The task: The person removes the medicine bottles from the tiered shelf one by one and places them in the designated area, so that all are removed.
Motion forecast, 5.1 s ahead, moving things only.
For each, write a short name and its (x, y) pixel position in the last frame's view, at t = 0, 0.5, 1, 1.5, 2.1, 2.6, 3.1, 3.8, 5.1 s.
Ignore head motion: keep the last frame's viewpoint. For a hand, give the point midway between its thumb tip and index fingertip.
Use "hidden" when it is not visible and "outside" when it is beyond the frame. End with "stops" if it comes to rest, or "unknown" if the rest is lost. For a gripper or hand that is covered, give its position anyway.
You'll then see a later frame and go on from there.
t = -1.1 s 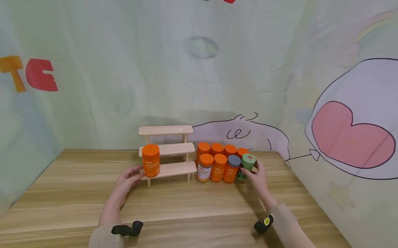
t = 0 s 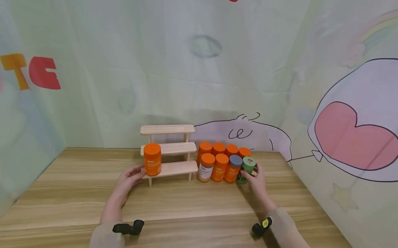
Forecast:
orange medicine bottle with orange cap: (153, 160) (153, 160) (153, 160) (153, 160) (153, 160) (153, 160) (153, 160) (153, 161) (193, 168)
right hand: (239, 164) (243, 153) (227, 139) (200, 132) (165, 142) (148, 151) (146, 152) (145, 153) (187, 160)

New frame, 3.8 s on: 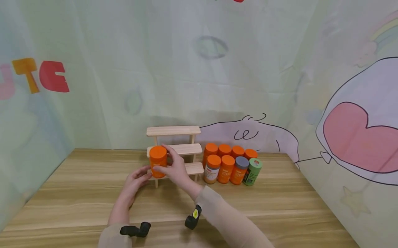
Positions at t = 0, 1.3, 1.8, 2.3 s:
orange medicine bottle with orange cap: (159, 162) (199, 169) (216, 175) (220, 178)
right hand: (152, 154) (193, 162) (209, 167) (214, 170)

